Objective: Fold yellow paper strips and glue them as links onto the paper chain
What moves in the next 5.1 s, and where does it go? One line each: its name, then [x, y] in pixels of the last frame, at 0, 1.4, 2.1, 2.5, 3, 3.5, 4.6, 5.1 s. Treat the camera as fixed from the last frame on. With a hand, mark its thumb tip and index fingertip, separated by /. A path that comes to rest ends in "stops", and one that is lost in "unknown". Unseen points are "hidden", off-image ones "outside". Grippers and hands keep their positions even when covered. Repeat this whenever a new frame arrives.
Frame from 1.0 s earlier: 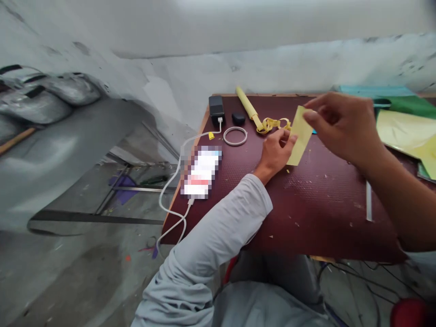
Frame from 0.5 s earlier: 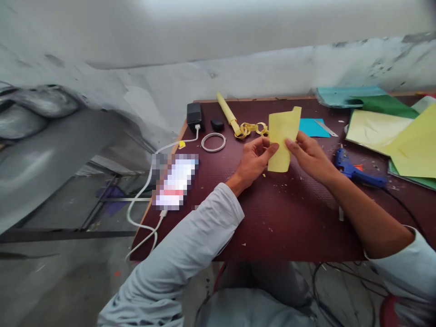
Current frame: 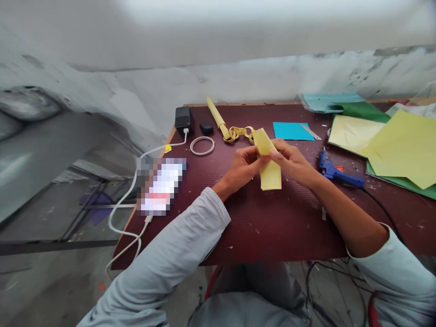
folded yellow paper strip: [268, 160] [274, 151] [277, 156] [277, 157] [278, 157] [277, 156] [277, 156] [281, 170]
left hand: [275, 157]/[273, 157] [266, 159]/[267, 147] [262, 159]/[266, 152] [262, 159]/[265, 152] [264, 157]/[264, 152] [263, 156]/[263, 151] [261, 156]/[264, 152] [267, 168]/[279, 168]
right hand: [268, 153]/[259, 147] [288, 148]/[298, 147] [288, 144]/[289, 140] [290, 145]/[292, 142] [292, 142]/[294, 140] [292, 144]/[294, 140] [294, 145]/[294, 137] [277, 174]/[280, 169]

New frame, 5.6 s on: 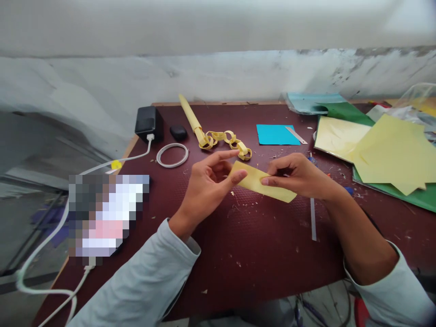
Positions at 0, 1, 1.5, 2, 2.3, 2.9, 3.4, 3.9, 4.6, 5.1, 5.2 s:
folded yellow paper strip: [262, 183] [261, 189] [265, 198] [263, 198] [259, 193] [256, 193] [255, 186] [251, 178] [242, 166] [245, 157] [245, 157]
left hand: [249, 176]/[247, 158] [248, 172]/[245, 159] [252, 177]/[251, 162] [251, 172]/[245, 158] [246, 167]/[240, 155] [244, 165]/[241, 172] [253, 175]/[248, 174] [253, 177]/[246, 175] [247, 171]/[240, 167] [257, 188]/[249, 174] [258, 189]/[250, 176]
right hand: [262, 189]/[274, 189] [260, 194]/[264, 194] [253, 187]/[265, 189] [254, 183]/[265, 188] [254, 181]/[263, 186] [253, 179]/[262, 183] [255, 172]/[265, 179] [254, 174]/[260, 180] [252, 186]/[259, 188] [252, 178]/[263, 181] [252, 178]/[263, 180]

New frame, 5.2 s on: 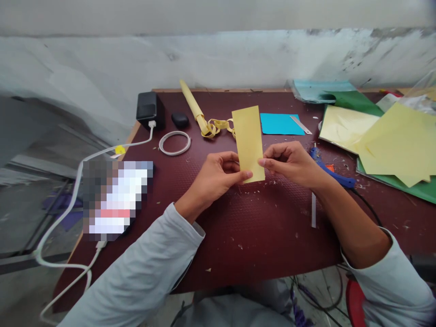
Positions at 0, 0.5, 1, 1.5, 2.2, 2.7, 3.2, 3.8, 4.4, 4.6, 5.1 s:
folded yellow paper strip: [249, 145] [251, 143] [253, 142] [251, 146] [249, 151] [248, 157] [249, 168] [252, 179] [255, 190] [257, 197] [255, 201]
left hand: [261, 177]/[253, 164] [261, 177]/[254, 169] [261, 174]/[250, 173] [262, 168]/[251, 177] [255, 159]/[252, 168] [252, 155]/[247, 164] [245, 148]/[236, 156] [250, 153]/[242, 160] [259, 165]/[253, 170] [261, 169]/[254, 174] [263, 174]/[256, 177]
right hand: [256, 166]/[266, 169] [258, 163]/[268, 168] [259, 162]/[270, 167] [257, 166]/[269, 169] [257, 170]/[268, 173] [257, 174]/[267, 178] [259, 180]/[269, 185] [257, 167]/[267, 175] [258, 162]/[262, 166] [256, 166]/[259, 167] [253, 169]/[260, 170]

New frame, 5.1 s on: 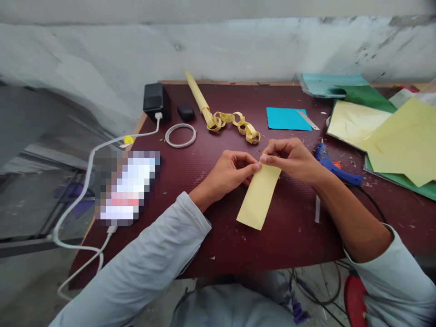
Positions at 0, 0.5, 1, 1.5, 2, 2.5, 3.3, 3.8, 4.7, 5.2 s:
folded yellow paper strip: [260, 194] [264, 179] [280, 158] [277, 148] [275, 150] [268, 165] [266, 171] [267, 164] [266, 153] [266, 158]
left hand: [269, 167]/[261, 171] [267, 168]/[260, 172] [264, 165]/[256, 169] [249, 151]/[246, 156] [249, 155]/[247, 151] [250, 155]/[250, 156] [260, 160]/[258, 161] [258, 157]/[254, 161] [248, 151]/[244, 152] [251, 152]/[247, 153]
right hand: [259, 163]/[265, 164] [269, 145]/[274, 151] [286, 127]/[296, 134] [291, 124]/[301, 131] [288, 125]/[297, 129] [276, 139]/[280, 135] [262, 160]/[260, 161] [266, 155]/[267, 159] [280, 144]/[279, 138] [263, 168]/[260, 156]

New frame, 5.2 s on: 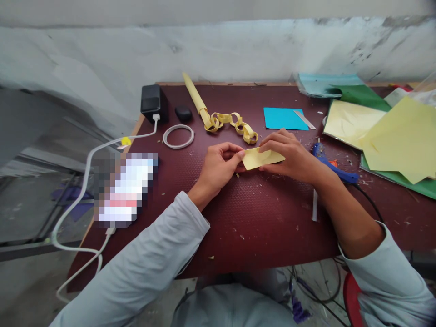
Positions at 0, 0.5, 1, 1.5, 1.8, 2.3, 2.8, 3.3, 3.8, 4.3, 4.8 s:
folded yellow paper strip: [263, 158] [262, 158] [260, 160] [261, 167] [261, 165] [258, 149] [260, 150] [259, 151] [260, 154] [260, 150] [262, 142]
left hand: [249, 152]/[245, 153] [246, 151]/[244, 148] [247, 151]/[244, 151] [254, 159]/[251, 159] [253, 156]/[250, 157] [242, 145]/[237, 147] [246, 148]/[242, 150] [250, 149]/[245, 152] [258, 153]/[257, 156] [254, 151]/[252, 153] [244, 145]/[241, 148]
right hand: [260, 168]/[257, 155] [260, 167]/[256, 155] [256, 172]/[253, 154] [257, 157]/[257, 160] [261, 154]/[259, 159] [281, 137]/[279, 140] [275, 141]/[274, 141] [266, 145]/[265, 146] [259, 153]/[257, 155] [265, 146]/[263, 149] [282, 134]/[280, 137]

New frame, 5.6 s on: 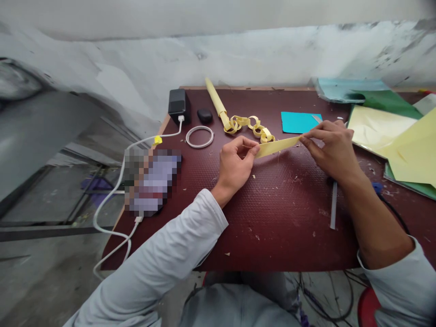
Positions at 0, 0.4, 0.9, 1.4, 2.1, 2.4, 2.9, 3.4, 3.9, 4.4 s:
folded yellow paper strip: [278, 146] [273, 143] [274, 161] [277, 147] [277, 147] [278, 147] [273, 162] [277, 152] [278, 150] [272, 161]
left hand: [260, 147]/[258, 149] [254, 143]/[252, 146] [276, 154]/[275, 157] [257, 142]/[253, 145] [252, 142]/[250, 144] [252, 143]/[250, 145] [271, 153]/[271, 156] [263, 146]/[260, 149] [259, 146]/[256, 147] [276, 155]/[273, 157]
right hand: [303, 138]/[300, 141] [310, 135]/[309, 137] [278, 153]/[275, 157] [304, 135]/[303, 141] [303, 134]/[301, 140] [302, 134]/[301, 140] [275, 152]/[272, 154] [295, 140]/[291, 142] [303, 135]/[302, 131] [278, 154]/[273, 156]

